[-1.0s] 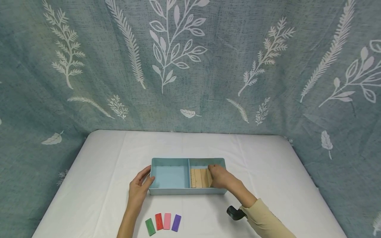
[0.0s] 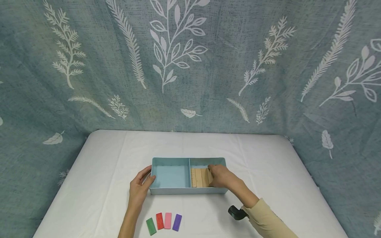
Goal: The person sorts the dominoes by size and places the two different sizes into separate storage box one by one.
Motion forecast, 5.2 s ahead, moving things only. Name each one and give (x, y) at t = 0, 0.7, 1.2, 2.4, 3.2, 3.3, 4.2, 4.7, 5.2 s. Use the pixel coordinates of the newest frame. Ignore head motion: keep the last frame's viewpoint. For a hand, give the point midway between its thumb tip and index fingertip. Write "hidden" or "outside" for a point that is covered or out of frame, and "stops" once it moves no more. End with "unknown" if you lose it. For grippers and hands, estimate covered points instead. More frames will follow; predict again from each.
left hand: (159, 169) (159, 170) (154, 183) (153, 218) (158, 221) (159, 223) (158, 226) (158, 223) (157, 217)
right hand: (212, 176) (215, 167) (226, 158) (229, 164) stops

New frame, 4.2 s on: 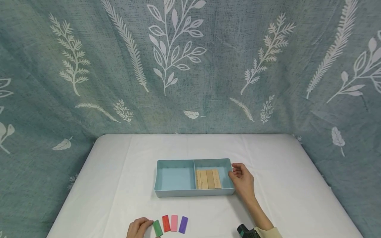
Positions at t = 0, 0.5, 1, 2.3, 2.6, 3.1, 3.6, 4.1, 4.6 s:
green domino: (157, 228) (156, 226) (156, 221) (179, 172) (187, 173) (190, 173) (190, 176) stops
left hand: (164, 228) (163, 224) (162, 218) (184, 172) (191, 173) (194, 171) (195, 173) stops

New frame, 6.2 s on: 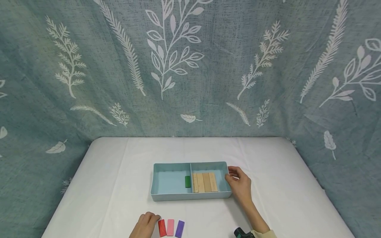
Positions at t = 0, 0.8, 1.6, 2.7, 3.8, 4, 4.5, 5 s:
red domino: (162, 227) (162, 226) (166, 205) (171, 189) (179, 181) (180, 181) stops
left hand: (170, 225) (168, 222) (171, 203) (176, 187) (184, 180) (185, 180) stops

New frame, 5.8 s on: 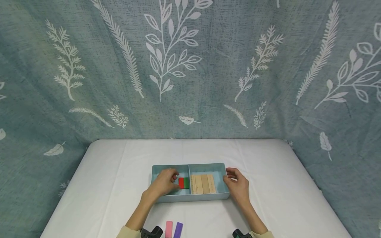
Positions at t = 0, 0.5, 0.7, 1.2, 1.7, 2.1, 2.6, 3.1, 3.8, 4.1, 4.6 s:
pink domino: (168, 229) (168, 229) (168, 229) (168, 229) (168, 229) (168, 229) (169, 229) (168, 230) (168, 230) (167, 226) (166, 212)
left hand: (184, 179) (179, 185) (176, 196) (173, 220) (173, 225) (174, 225) (175, 225) (177, 226) (176, 227) (174, 223) (173, 208)

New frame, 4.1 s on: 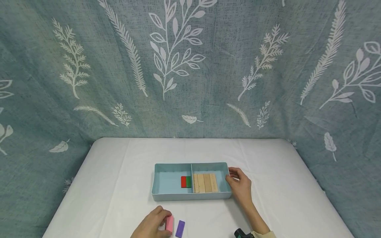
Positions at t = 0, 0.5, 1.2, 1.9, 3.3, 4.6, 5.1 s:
pink domino: (170, 224) (169, 210) (173, 185) (177, 180) stops
left hand: (177, 221) (176, 207) (180, 184) (184, 179) (186, 180) (179, 200) (182, 220)

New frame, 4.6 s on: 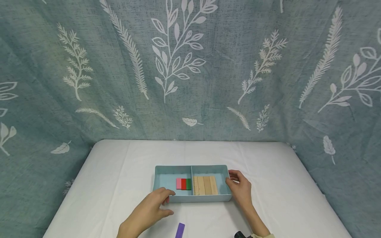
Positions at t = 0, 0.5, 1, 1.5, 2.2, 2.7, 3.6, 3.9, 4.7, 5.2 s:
purple domino: (180, 231) (180, 231) (180, 231) (179, 230) (178, 231) (177, 228) (172, 206) (171, 195) (175, 183) (173, 182)
left hand: (179, 202) (182, 222) (184, 227) (186, 227) (184, 228) (184, 226) (178, 204) (177, 195) (180, 181) (179, 182)

